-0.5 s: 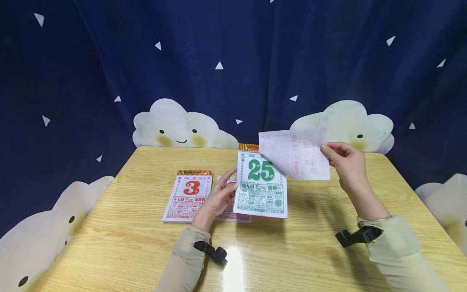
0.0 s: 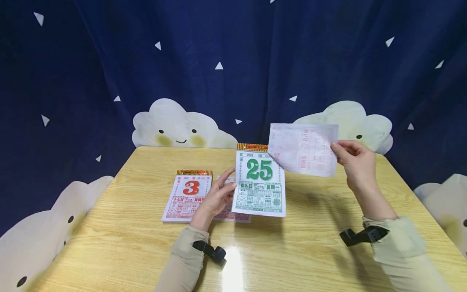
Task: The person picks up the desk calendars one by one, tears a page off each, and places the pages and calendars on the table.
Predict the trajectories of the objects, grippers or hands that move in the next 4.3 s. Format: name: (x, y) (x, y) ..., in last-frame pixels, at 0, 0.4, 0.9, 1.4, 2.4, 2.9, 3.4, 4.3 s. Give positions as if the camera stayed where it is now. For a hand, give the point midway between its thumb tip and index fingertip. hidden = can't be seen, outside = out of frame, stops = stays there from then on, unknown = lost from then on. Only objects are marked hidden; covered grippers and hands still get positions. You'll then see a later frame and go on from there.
tear-off calendar with green 25: (259, 181) (257, 180) (254, 177) (261, 185) (269, 197) (274, 197) (276, 198) (278, 199)
thin red-printed calendar page: (304, 149) (315, 143) (337, 148) (340, 157) (339, 167) (341, 172) (326, 182) (318, 197)
left hand: (238, 176) (237, 175) (233, 174) (240, 181) (252, 188) (257, 191) (258, 192) (260, 196)
right hand: (334, 144) (347, 144) (368, 147) (372, 155) (369, 162) (365, 161) (339, 180) (324, 219)

